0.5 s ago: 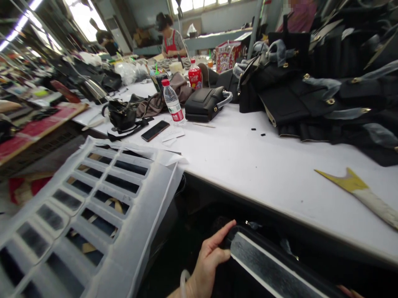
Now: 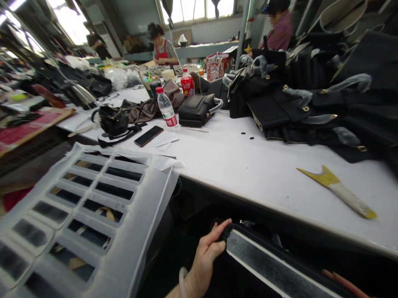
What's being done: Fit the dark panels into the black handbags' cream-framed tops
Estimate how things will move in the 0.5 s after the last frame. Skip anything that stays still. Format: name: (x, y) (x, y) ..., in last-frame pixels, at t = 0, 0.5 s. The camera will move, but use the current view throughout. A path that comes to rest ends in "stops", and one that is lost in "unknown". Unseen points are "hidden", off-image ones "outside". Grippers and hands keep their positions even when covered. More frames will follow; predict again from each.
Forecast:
black handbag with cream-framed panel: (274, 269) (271, 281)

